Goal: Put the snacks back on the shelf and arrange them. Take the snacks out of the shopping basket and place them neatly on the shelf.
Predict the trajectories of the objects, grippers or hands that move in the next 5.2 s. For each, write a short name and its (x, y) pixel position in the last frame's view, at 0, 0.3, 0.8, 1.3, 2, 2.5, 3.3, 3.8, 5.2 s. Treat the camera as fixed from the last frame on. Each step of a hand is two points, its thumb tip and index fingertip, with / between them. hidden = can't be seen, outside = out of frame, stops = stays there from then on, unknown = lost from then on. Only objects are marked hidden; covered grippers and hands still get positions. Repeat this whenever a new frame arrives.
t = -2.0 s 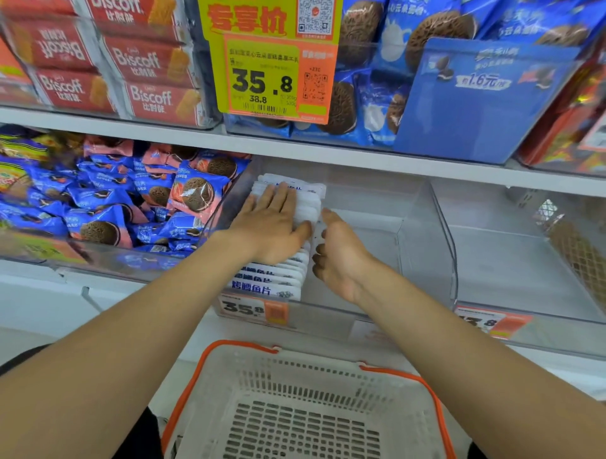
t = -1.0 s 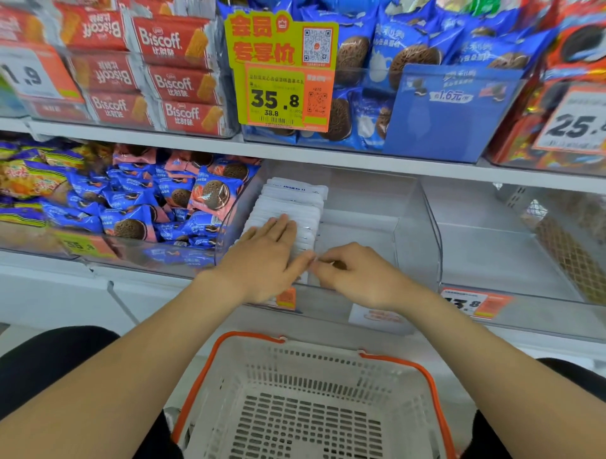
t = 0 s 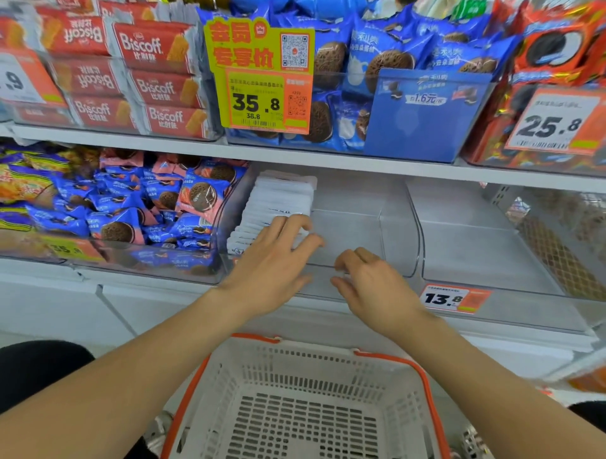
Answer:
empty white basket with orange handles: (305, 412) (305, 412) (303, 451) (167, 431) (143, 363) stops
white basket with orange handles holding snack packets: hidden (570, 458) (570, 458) (570, 458) (570, 458) outside outside outside outside
left hand: (304, 276)/(316, 243) (315, 323)/(303, 324) (314, 431)/(312, 441) (264, 437)/(257, 433) (395, 426)/(389, 424) (431, 447)/(430, 451) (371, 441)/(362, 419) (370, 456)/(369, 434) (466, 412)/(447, 378)
right hand: (338, 277)/(342, 268) (342, 303)/(338, 292) (430, 448)/(438, 435) (293, 438)/(289, 434) (411, 407)/(402, 411) outside (455, 456)/(433, 443) outside (454, 381)/(441, 362)

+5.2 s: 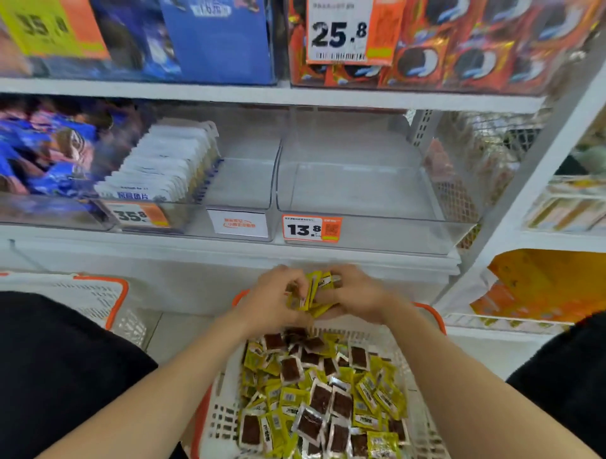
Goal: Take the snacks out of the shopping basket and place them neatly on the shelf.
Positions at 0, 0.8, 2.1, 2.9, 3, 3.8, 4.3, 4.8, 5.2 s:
bunch of yellow and brown snack packets: (314, 292) (323, 198) (338, 198) (328, 195) (327, 196) (302, 338) (310, 351) (311, 344) (304, 325)
left hand: (315, 325)/(304, 298) (301, 203)/(292, 182) (328, 178)/(331, 165) (311, 175)/(315, 174) (328, 200)/(323, 182) (302, 337)/(306, 321) (307, 352)/(313, 339) (304, 346)/(310, 330) (299, 327)/(312, 308)
right hand: (318, 302)/(313, 287) (342, 198)/(341, 195) (335, 191)/(350, 182) (333, 187)/(332, 161) (332, 190)/(330, 171) (372, 366)/(372, 360) (362, 389)/(354, 374) (374, 403)/(373, 385) (353, 321)/(348, 312)

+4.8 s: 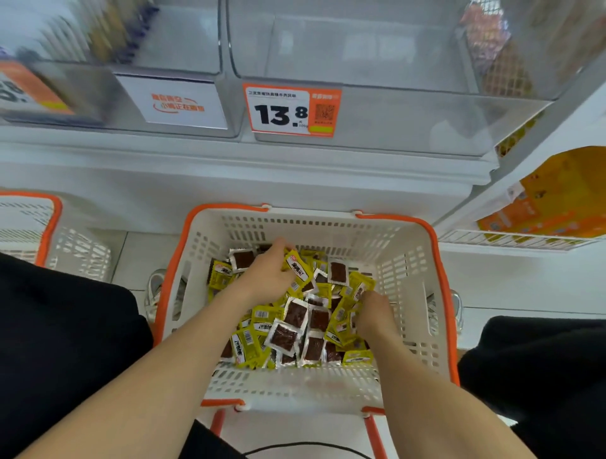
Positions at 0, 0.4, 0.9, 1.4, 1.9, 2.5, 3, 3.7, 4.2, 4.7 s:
bunch of yellow and brown snack packets: (296, 268) (289, 247) (297, 185) (296, 101) (319, 23) (335, 17) (380, 32) (312, 68) (298, 48) (295, 45)
clear plastic bin with 13.8 price tag: (374, 71) (374, 71) (374, 71) (374, 71) (374, 71) (374, 71) (394, 35) (394, 71) (400, 87) (404, 90)
left hand: (289, 270)/(296, 253) (282, 250)/(297, 229) (285, 187)/(289, 156) (296, 93)/(302, 2) outside outside/(308, 9) (325, 84)/(361, 56) (264, 10)/outside (243, 32)/outside (238, 37)/outside
right hand: (363, 320)/(362, 303) (347, 243)/(341, 233) (305, 173)/(333, 185) (308, 58)/(297, 55) outside outside (393, 12)/outside (311, 61)/(325, 30) (291, 30)/(306, 19) (315, 34)/(305, 2)

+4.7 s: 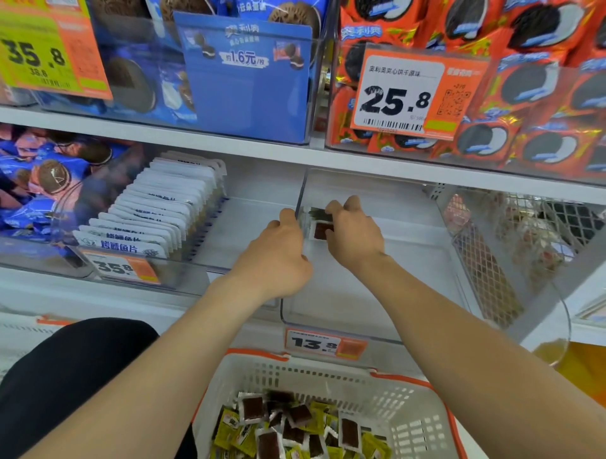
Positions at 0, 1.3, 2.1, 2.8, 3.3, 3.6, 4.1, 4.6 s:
clear plastic bin with 13.8 price tag: (407, 273) (415, 285) stops
left hand: (296, 254)/(296, 230) (340, 278)/(344, 265) outside outside outside outside (305, 458)/(298, 456) outside/(311, 453)
right hand: (341, 233)/(335, 214) (347, 239)/(344, 235) outside outside outside outside outside/(352, 457) outside

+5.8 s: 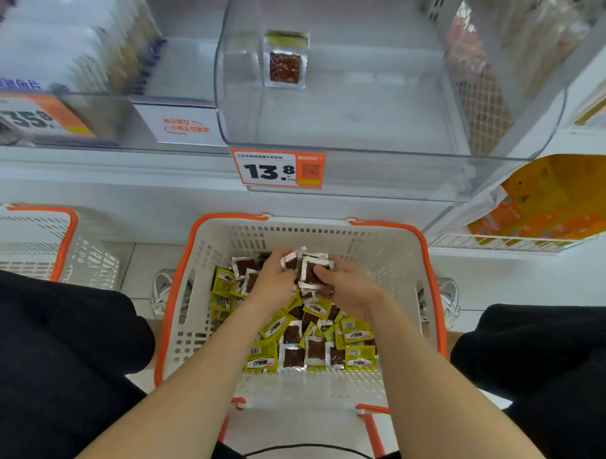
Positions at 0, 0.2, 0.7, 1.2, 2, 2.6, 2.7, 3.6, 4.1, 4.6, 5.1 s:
bunch of yellow and brown snack packets: (308, 269) (304, 260) (276, 215) (300, 163) (320, 153) (318, 144) (330, 139) (318, 165) (296, 207) (323, 136) (312, 144)
left hand: (293, 271)/(301, 255) (297, 245)/(305, 253) (285, 219)/(306, 194) (283, 179)/(317, 129) (301, 175)/(319, 121) (318, 153)/(317, 106) (312, 155)/(312, 101) (296, 146)/(314, 131) (309, 123)/(322, 182) (326, 184)/(315, 106) (326, 83)/(348, 67)
right hand: (316, 270)/(310, 265) (299, 263)/(302, 246) (279, 248)/(276, 202) (334, 134)/(375, 42) (372, 119)/(343, 124) (378, 115)/(355, 113) (403, 110)/(378, 106) (373, 126)/(341, 103) (329, 170)/(292, 153) (368, 116)/(335, 112) (343, 86)/(342, 73)

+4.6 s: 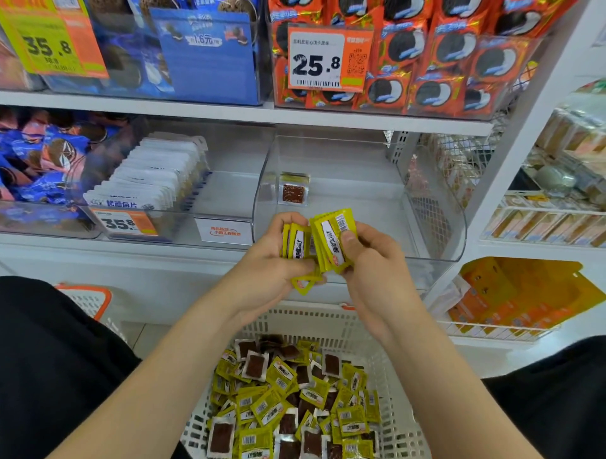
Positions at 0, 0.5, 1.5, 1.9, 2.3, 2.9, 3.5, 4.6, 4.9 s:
bunch of yellow and brown snack packets: (318, 246) (312, 252) (295, 212) (292, 197) (293, 197) (290, 199) (290, 220) stops
few yellow snack packets: hidden hidden hidden hidden hidden hidden (347, 417) (347, 391) (316, 377)
left hand: (320, 275)/(314, 230) (319, 223)/(331, 214) (293, 186)/(317, 201) (270, 201)/(259, 181) (269, 200)/(262, 180) (272, 216)/(268, 180) (284, 389)/(284, 382) outside/(274, 385) (260, 439)/(269, 392)
right hand: (345, 235)/(325, 233) (328, 225)/(327, 218) (300, 228)/(295, 189) (299, 209)/(300, 193) (297, 203)/(293, 181) (302, 204)/(315, 187) (355, 365)/(360, 371) (344, 407)/(342, 393) (306, 367)/(314, 364)

